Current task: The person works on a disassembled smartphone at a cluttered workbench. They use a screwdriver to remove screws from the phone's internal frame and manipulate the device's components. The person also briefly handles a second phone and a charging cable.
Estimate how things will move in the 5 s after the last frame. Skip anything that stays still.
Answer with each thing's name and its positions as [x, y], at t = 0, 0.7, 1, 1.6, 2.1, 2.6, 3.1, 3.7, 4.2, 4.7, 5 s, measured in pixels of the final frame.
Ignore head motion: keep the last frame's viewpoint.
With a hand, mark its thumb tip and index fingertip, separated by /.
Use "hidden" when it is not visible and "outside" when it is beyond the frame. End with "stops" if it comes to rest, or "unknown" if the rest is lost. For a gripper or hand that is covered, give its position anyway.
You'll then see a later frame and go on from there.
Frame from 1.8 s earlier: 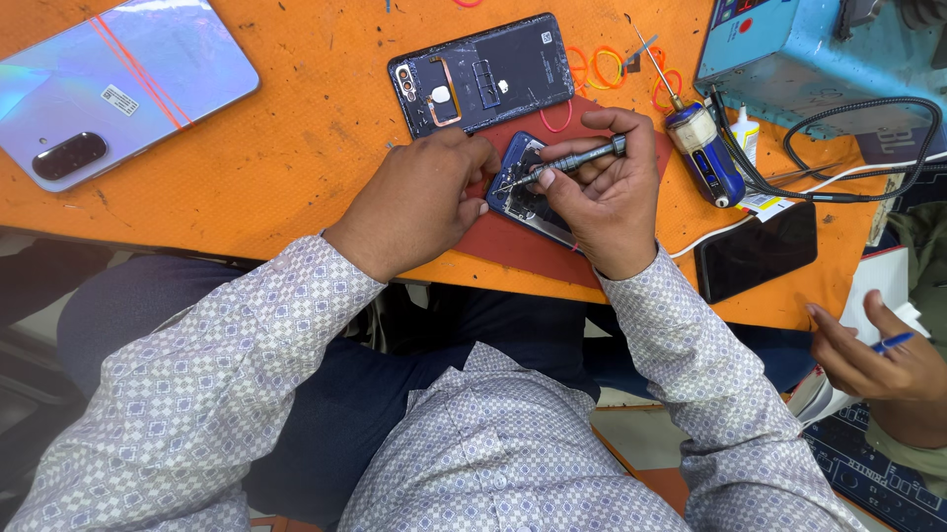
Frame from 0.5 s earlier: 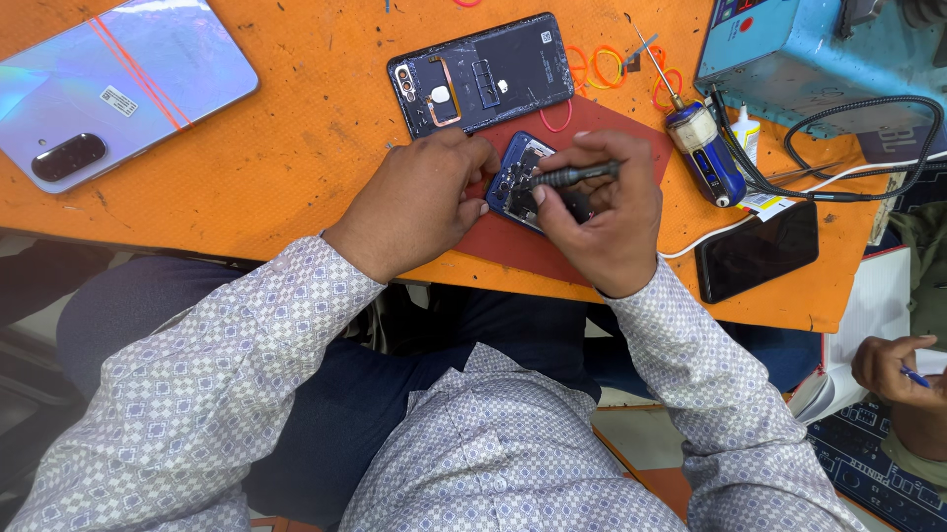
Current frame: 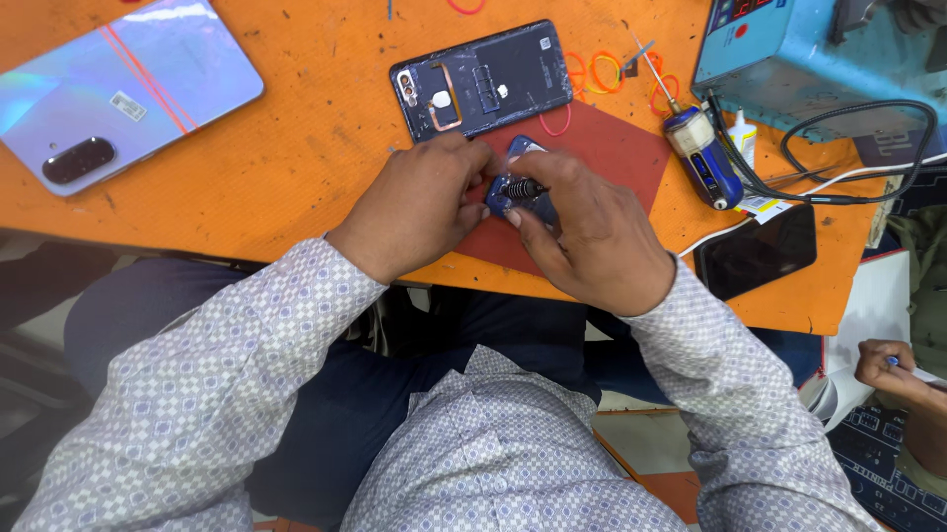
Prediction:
precision screwdriver: [521, 188] [523, 184] [531, 182] [584, 65] [604, 121] [583, 177] [579, 181] [544, 197] [546, 204] [598, 155] [579, 71]
right hand: [511, 215]/[528, 165] [518, 204]/[533, 158] [508, 198]/[535, 159] [548, 62]/[614, 26] [579, 119]/[637, 78] [557, 183]/[605, 136] [554, 186]/[601, 139] [516, 222]/[548, 173] [528, 232]/[550, 186] [557, 171]/[611, 120] [550, 72]/[612, 32]

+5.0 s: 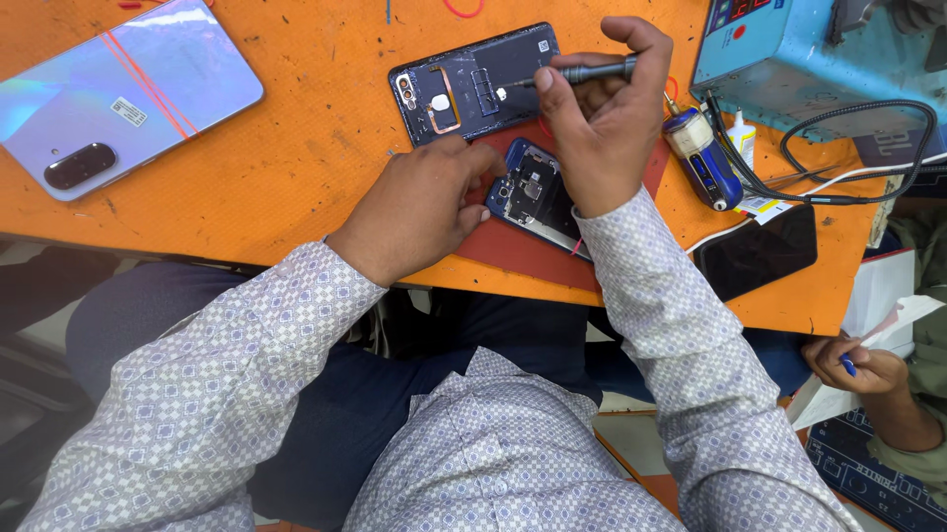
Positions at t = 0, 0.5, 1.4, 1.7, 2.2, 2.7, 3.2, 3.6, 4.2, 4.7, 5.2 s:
precision screwdriver: [574, 74] [573, 72] [630, 157] [626, 191] [609, 204] [593, 177] [591, 170] [588, 171] [582, 171] [584, 173] [569, 180]
opened blue smartphone with pink rubber band: [558, 204] [557, 203] [557, 201] [561, 201] [561, 201] [559, 203] [556, 203] [554, 203] [548, 201] [547, 201] [539, 200]
right hand: [546, 75]/[607, 35] [545, 74]/[602, 36] [611, 164]/[675, 121] [611, 195]/[669, 155] [593, 204]/[651, 165] [574, 176]/[632, 134] [570, 169]/[628, 126] [566, 162]/[623, 114] [564, 169]/[620, 123] [559, 169]/[619, 129] [541, 182]/[585, 142]

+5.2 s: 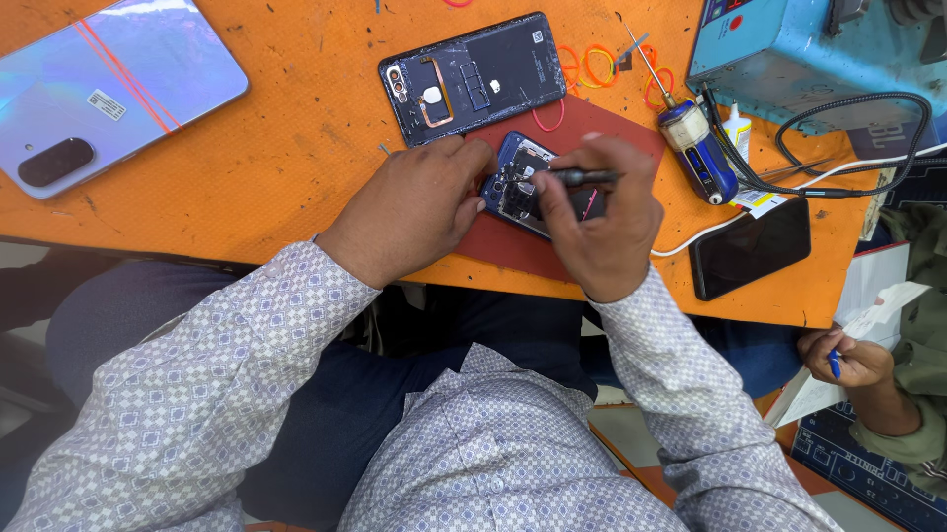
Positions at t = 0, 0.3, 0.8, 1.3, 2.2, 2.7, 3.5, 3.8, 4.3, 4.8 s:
precision screwdriver: [568, 177] [550, 169] [544, 173] [576, 146] [493, 103] [493, 105] [501, 109] [562, 149] [583, 194] [562, 202]
opened blue smartphone with pink rubber band: [539, 198] [529, 195] [595, 200] [595, 200] [595, 200] [595, 200] [595, 200] [595, 200] [554, 196] [562, 194]
left hand: [482, 205]/[481, 176] [480, 208]/[470, 189] [442, 160]/[438, 137] [395, 133]/[387, 108] [400, 142]/[389, 113] [398, 145]/[388, 115] [399, 145]/[388, 122] [457, 195]/[442, 176] [490, 211]/[471, 183] [486, 239]/[470, 212]
right hand: [540, 179]/[585, 138] [519, 182]/[559, 146] [531, 192]/[560, 149] [539, 156]/[594, 100] [465, 109]/[508, 54] [466, 114]/[507, 57] [475, 119]/[520, 59] [540, 153]/[596, 99] [565, 200]/[619, 154] [539, 209]/[589, 160]

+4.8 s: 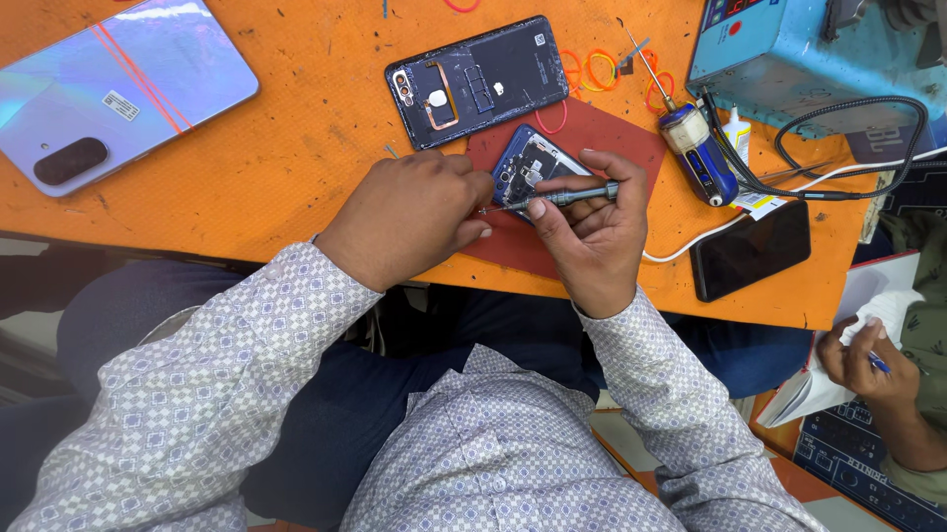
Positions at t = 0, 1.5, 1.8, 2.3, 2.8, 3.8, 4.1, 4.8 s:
precision screwdriver: [559, 198] [585, 187] [519, 136] [489, 110] [480, 102] [501, 115] [570, 199] [588, 238]
opened blue smartphone with pink rubber band: [556, 188] [593, 194] stops
left hand: [483, 235]/[467, 209] [469, 195]/[468, 180] [414, 90]/[408, 82] [390, 111]/[384, 90] [388, 138]/[382, 101] [386, 123]/[386, 101] [477, 218]/[469, 191] [506, 246]/[498, 231]
right hand: [537, 206]/[586, 156] [565, 194]/[622, 151] [499, 149]/[546, 91] [469, 121]/[510, 64] [456, 111]/[500, 53] [478, 123]/[521, 66] [549, 205]/[603, 158] [574, 241]/[623, 204]

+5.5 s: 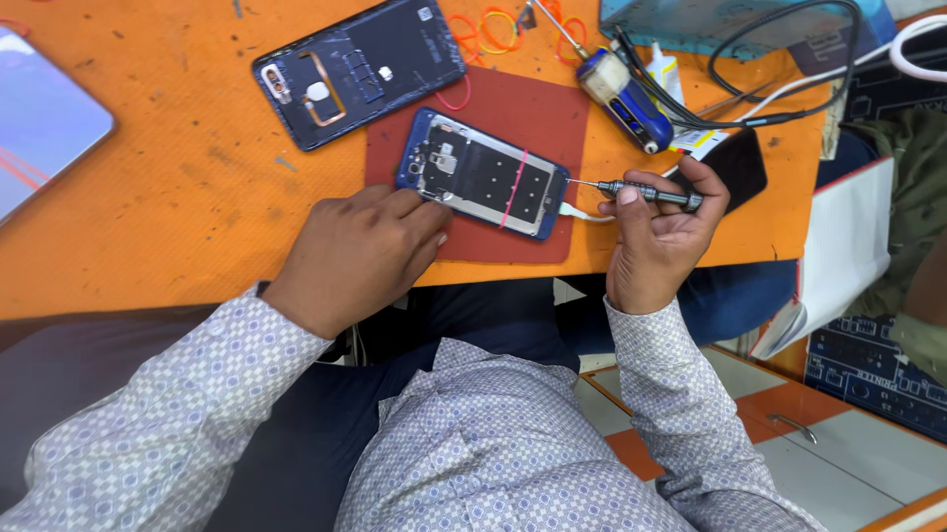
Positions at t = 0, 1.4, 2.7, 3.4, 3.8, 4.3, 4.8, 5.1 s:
precision screwdriver: [639, 191] [622, 178] [600, 168] [602, 167] [612, 161] [627, 156] [522, 210] [498, 220]
opened blue smartphone with pink rubber band: [482, 174] [482, 167] [457, 190] [461, 190] [464, 189] [458, 192] [439, 203] [424, 200]
left hand: [438, 242]/[436, 222] [449, 257]/[462, 209] [447, 261]/[463, 212] [447, 260]/[465, 211] [448, 262]/[465, 213] [444, 248]/[466, 209] [416, 206]/[415, 186] [415, 210]/[414, 194]
right hand: [626, 189]/[686, 161] [610, 177]/[665, 150] [579, 179]/[620, 136] [587, 195]/[627, 132] [582, 171]/[628, 133] [596, 159]/[658, 114] [497, 222]/[553, 166] [475, 233]/[525, 174]

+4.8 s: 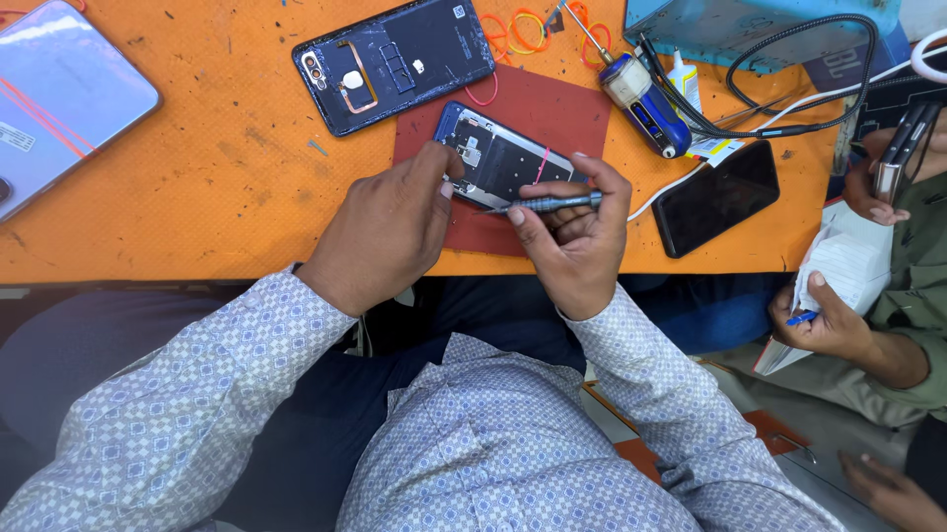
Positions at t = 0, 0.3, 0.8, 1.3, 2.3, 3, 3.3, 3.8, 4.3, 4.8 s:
precision screwdriver: [545, 204] [521, 212] [529, 210] [622, 178] [643, 169] [644, 168] [624, 164] [616, 153] [617, 156] [623, 149]
left hand: [447, 192]/[447, 172] [445, 195]/[446, 180] [445, 203]/[444, 193] [466, 229]/[488, 188] [468, 236]/[492, 190] stops
right hand: [519, 214]/[578, 162] [497, 224]/[551, 168] [506, 221]/[559, 165] [602, 173]/[668, 138] [633, 153]/[681, 136] [619, 162]/[682, 140] [604, 172]/[646, 137] [606, 176]/[650, 118] [613, 171]/[645, 126] [596, 161]/[641, 125]

